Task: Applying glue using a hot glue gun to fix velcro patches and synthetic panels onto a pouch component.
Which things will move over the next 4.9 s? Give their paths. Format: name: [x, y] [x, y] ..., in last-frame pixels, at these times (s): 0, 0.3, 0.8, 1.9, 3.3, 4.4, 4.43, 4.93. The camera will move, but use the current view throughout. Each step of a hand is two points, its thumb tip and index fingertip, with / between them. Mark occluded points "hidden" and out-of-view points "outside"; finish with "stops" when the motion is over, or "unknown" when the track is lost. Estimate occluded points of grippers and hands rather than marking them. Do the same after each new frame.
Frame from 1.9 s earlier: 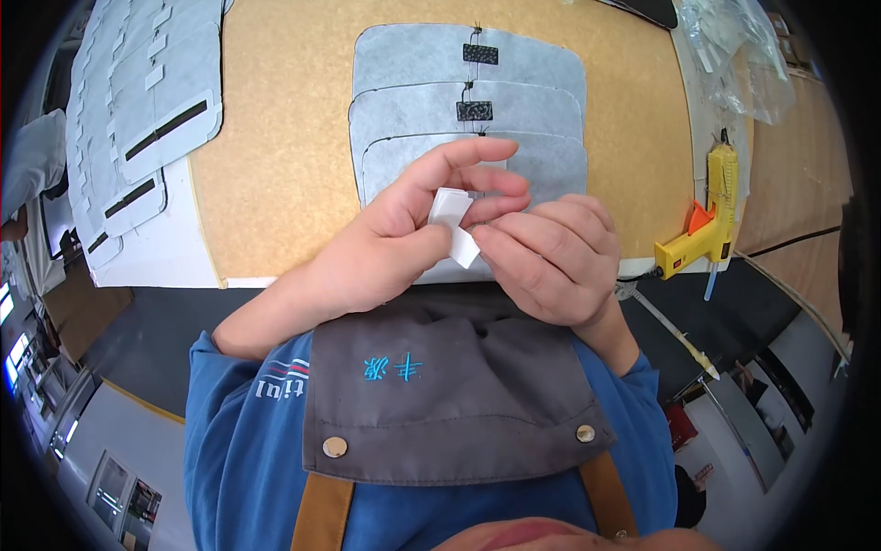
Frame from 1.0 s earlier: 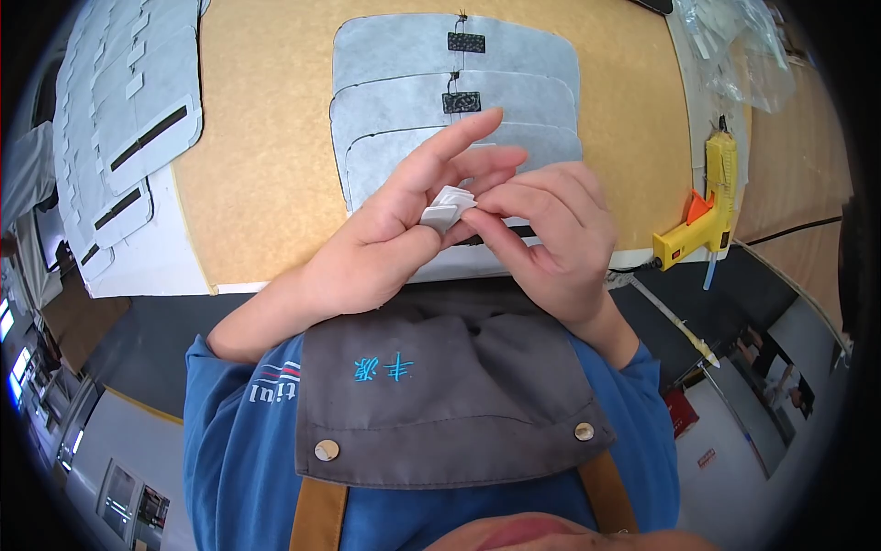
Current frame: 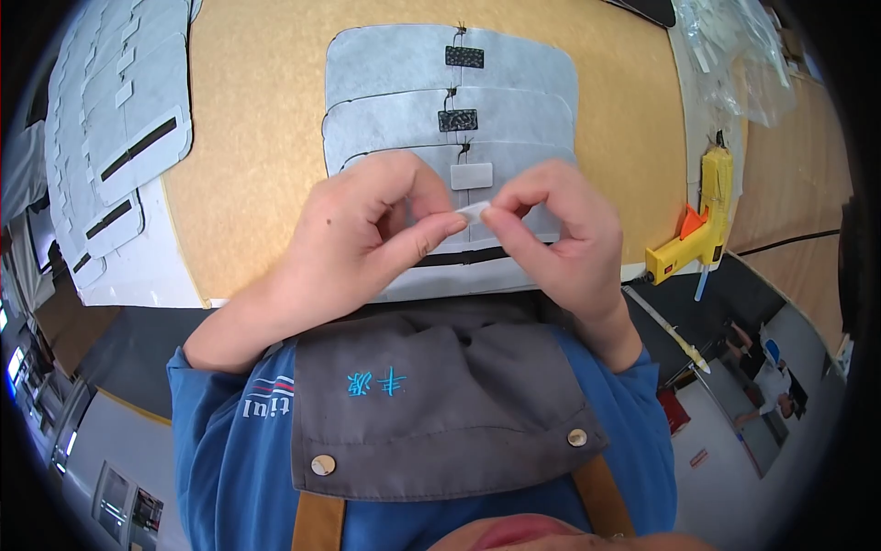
yellow hot glue gun: [712, 220] [712, 220] [712, 220] [712, 220] [712, 220] [700, 206] [699, 205] [732, 240]
small white rectangular patch: [474, 211] [460, 124] [457, 119] [462, 119] [448, 117] [457, 121] stops
left hand: [443, 223]/[428, 219] [410, 151]/[405, 137] [405, 157]/[442, 124] [407, 162]/[447, 121] [375, 134]/[397, 103] [374, 126]/[389, 75] stops
right hand: [489, 208]/[506, 208] [484, 136]/[499, 141] [478, 130]/[498, 138] [478, 178]/[477, 123] [432, 166]/[436, 124] [659, 216]/[670, 242] [654, 210]/[667, 236] [693, 257]/[698, 232]

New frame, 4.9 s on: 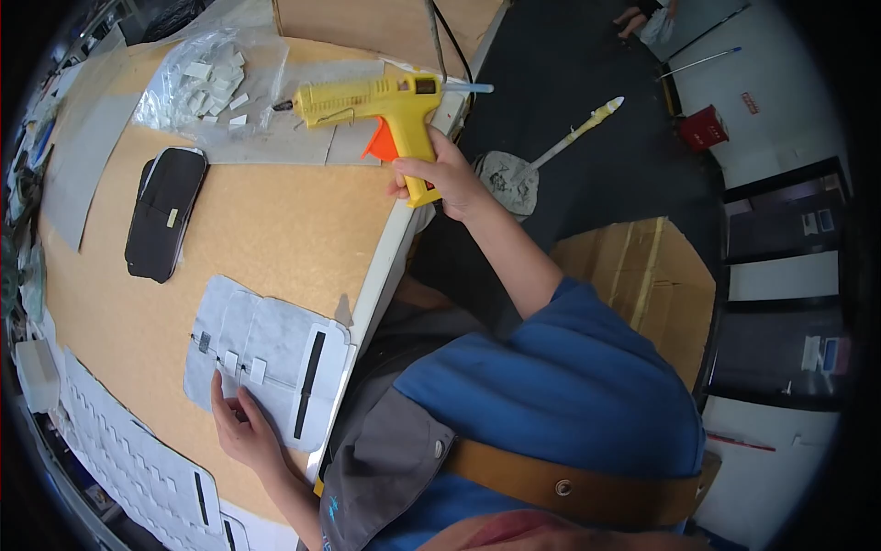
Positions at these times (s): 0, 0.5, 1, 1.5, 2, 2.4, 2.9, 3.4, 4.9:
yellow hot glue gun: [388, 105] [314, 158] [240, 288] [240, 290] [246, 287] [247, 285] [243, 288] [247, 275] [254, 282]
right hand: [393, 165]/[389, 140] [367, 212]/[320, 191] [274, 312]/[249, 282] [279, 313]/[250, 290] [284, 311]/[254, 287] [286, 310]/[256, 286] [276, 312]/[251, 286] [275, 299]/[259, 273] [288, 306]/[265, 283]

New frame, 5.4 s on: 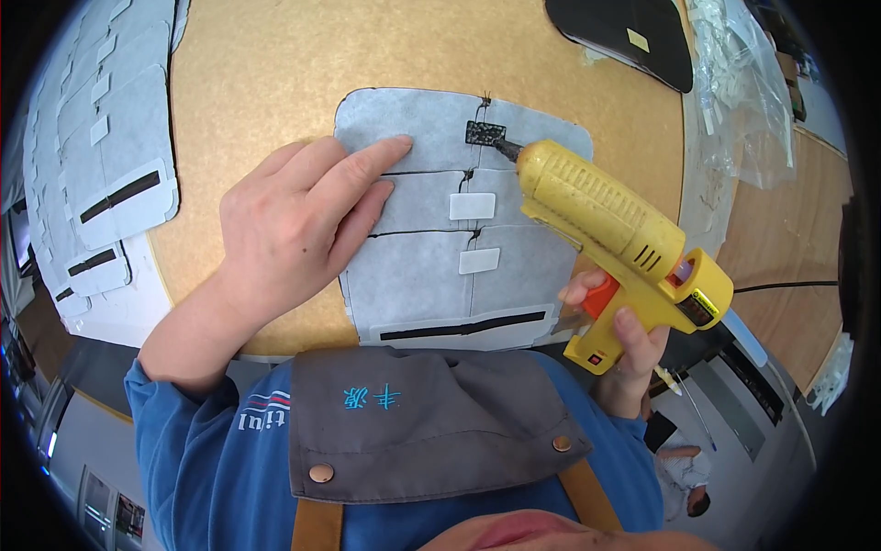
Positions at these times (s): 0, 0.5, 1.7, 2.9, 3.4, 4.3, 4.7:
yellow hot glue gun: [626, 252] [624, 233] [618, 250] [619, 240] [616, 236] [618, 236] [632, 238]

